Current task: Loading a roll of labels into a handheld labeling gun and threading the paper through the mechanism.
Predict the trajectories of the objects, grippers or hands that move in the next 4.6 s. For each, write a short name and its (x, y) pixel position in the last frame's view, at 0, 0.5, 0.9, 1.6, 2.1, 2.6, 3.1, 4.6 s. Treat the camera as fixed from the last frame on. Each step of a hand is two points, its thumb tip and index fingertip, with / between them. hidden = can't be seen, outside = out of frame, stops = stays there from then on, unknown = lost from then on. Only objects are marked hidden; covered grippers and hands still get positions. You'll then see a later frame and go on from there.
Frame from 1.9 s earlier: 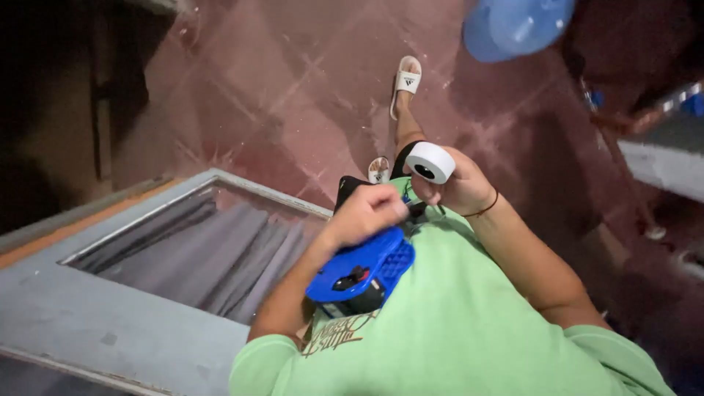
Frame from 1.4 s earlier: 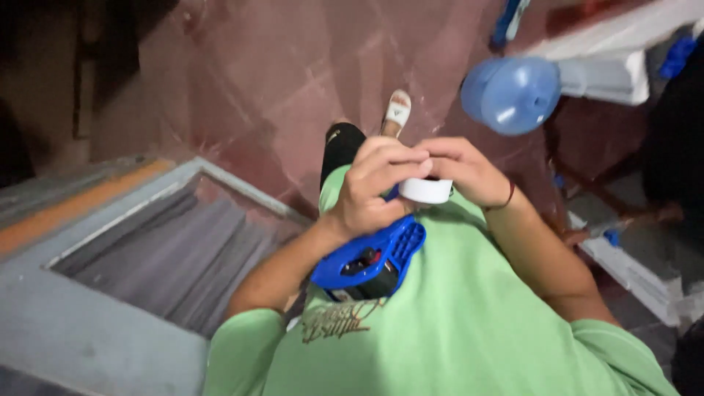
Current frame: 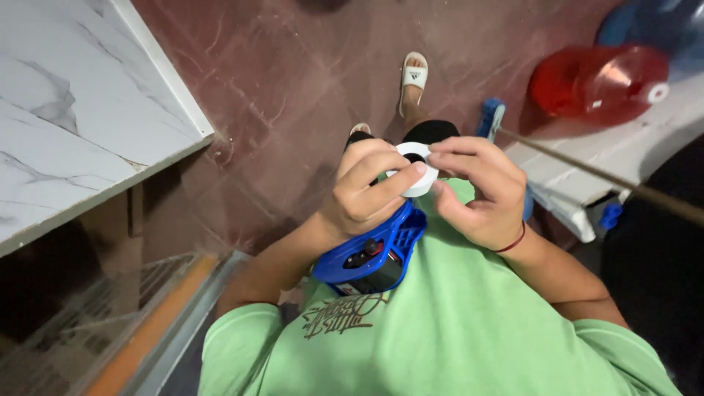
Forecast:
white label roll: (412, 169) (453, 93) (454, 35) outside outside outside outside outside
blue labeling gun: (371, 252) (429, 191) (419, 128) outside outside outside outside outside
left hand: (414, 176)/(422, 165) (458, 91)/(471, 78) (451, 28)/(476, 11) outside outside outside outside outside
right hand: (434, 177)/(432, 157) (485, 84)/(467, 79) (484, 45)/(472, 29) outside outside outside outside outside

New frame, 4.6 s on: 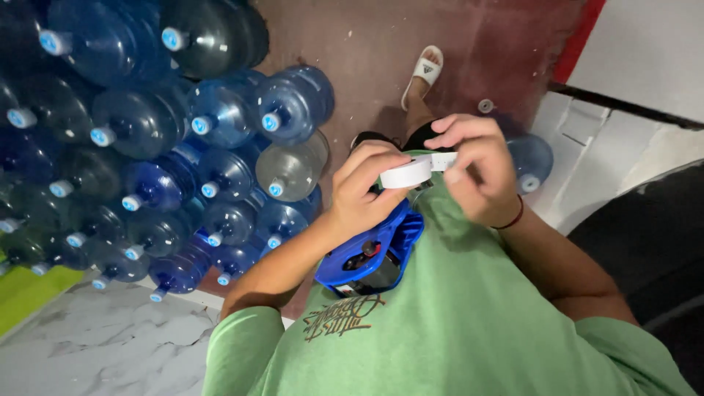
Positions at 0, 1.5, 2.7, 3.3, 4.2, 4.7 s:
white label roll: (406, 173) (358, 334) (295, 89) outside outside outside
blue labeling gun: (371, 253) (353, 382) (279, 186) (154, 41) outside outside
left hand: (412, 174)/(409, 155) (364, 335)/(354, 329) (297, 95)/(283, 70) outside outside outside
right hand: (451, 164)/(456, 169) (516, 233)/(511, 233) (316, 104)/(310, 69) outside outside outside

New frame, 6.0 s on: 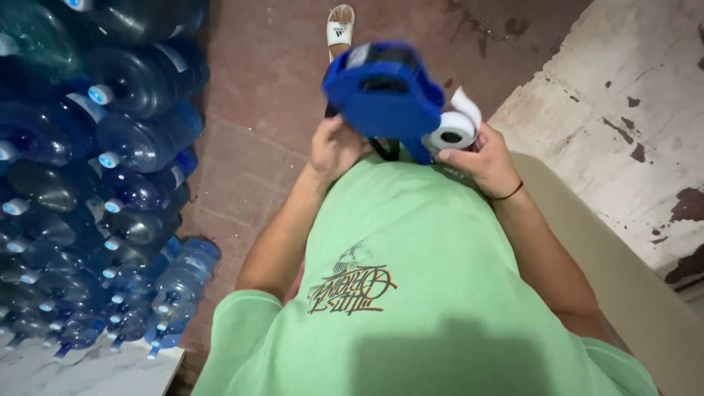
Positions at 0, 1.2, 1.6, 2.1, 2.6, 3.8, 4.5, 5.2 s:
white label roll: (452, 132) (518, 142) (533, 184) (522, 211) (512, 238) (512, 232) (502, 206) (486, 180)
blue labeling gun: (385, 97) (489, 55) (548, 84) (557, 116) (570, 164) (550, 158) (539, 127) (497, 93)
left hand: (372, 116)/(377, 105) (451, 74)/(466, 53) (491, 96)/(522, 72) (515, 82)/(547, 86) (527, 138)/(549, 134) (482, 60)/(497, 41) (491, 117)/(497, 105) (467, 90)/(488, 10)
right hand: (435, 157)/(446, 127) (590, 170)/(617, 72) (553, 110)/(572, 52) (686, 70)/(660, 82) (575, 114)/(567, 113) (536, 110)/(534, 87) (575, 29)/(576, 41) (523, 14)/(518, 1)

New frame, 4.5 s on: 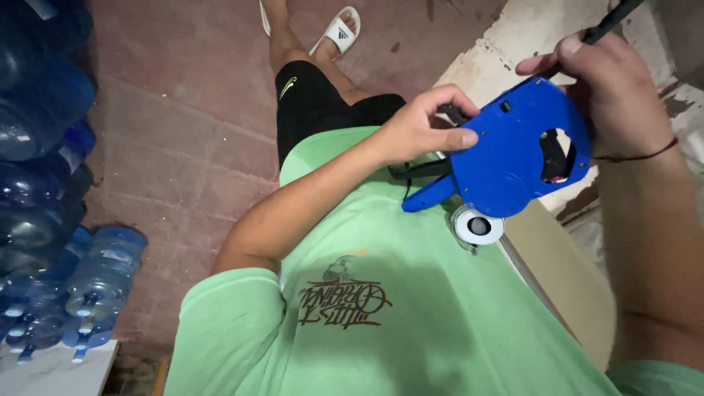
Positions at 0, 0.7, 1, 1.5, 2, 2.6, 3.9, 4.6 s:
white label roll: (480, 224) (470, 206) (461, 188) (449, 171) (450, 194) (466, 215) (457, 230) (452, 236)
blue labeling gun: (517, 147) (486, 117) (466, 90) (440, 65) (440, 77) (404, 87) (378, 99) (376, 93)
left hand: (474, 138)/(474, 118) (460, 118)/(486, 26) (434, 78)/outside (419, 35)/outside (421, 57)/outside (389, 60)/outside (361, 76)/(380, 22) (357, 73)/(374, 17)
right hand: (560, 47)/(556, 57) (520, 33)/(513, 13) (582, 29)/outside (515, 166)/(518, 166) (513, 144)/(526, 137) (462, 203)/(483, 209) (450, 241)/(451, 203) (431, 241)/(450, 194)

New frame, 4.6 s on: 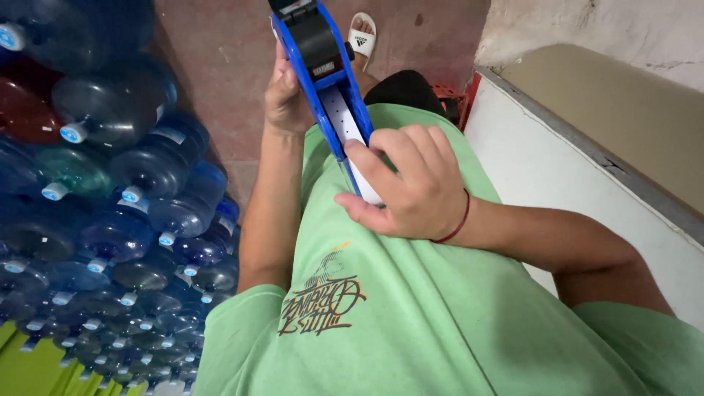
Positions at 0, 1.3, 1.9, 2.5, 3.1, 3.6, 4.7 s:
white label roll: (368, 185) (364, 183) (363, 163) (371, 170) (366, 178) hidden (363, 176)
right hand: (337, 197)/(352, 145) (335, 183)/(353, 151) (356, 163)/(351, 116) (358, 156)/(351, 138) (328, 178)/(346, 122) (305, 215)/(328, 122) (344, 180)/(357, 157)

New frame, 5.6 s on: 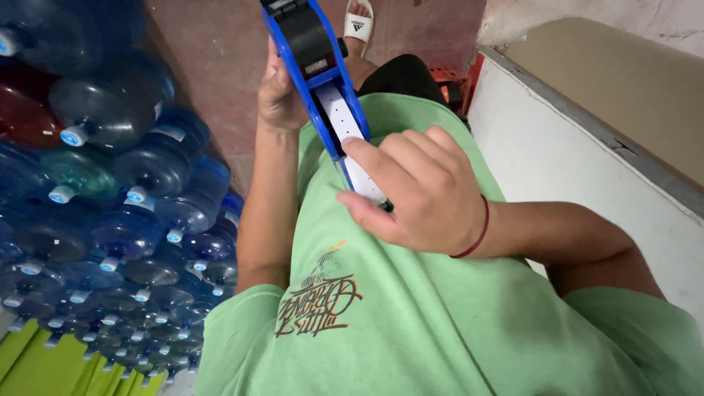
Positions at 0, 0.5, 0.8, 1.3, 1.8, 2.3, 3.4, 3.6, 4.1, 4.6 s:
right hand: (341, 190)/(349, 144) (359, 184)/(356, 117) (350, 179)/(353, 116) (357, 176)/(355, 142) (333, 182)/(348, 136) (348, 155)/(342, 124) (348, 149)/(341, 116) (341, 145)/(340, 112) (328, 151)/(339, 117) (340, 181)/(347, 138)

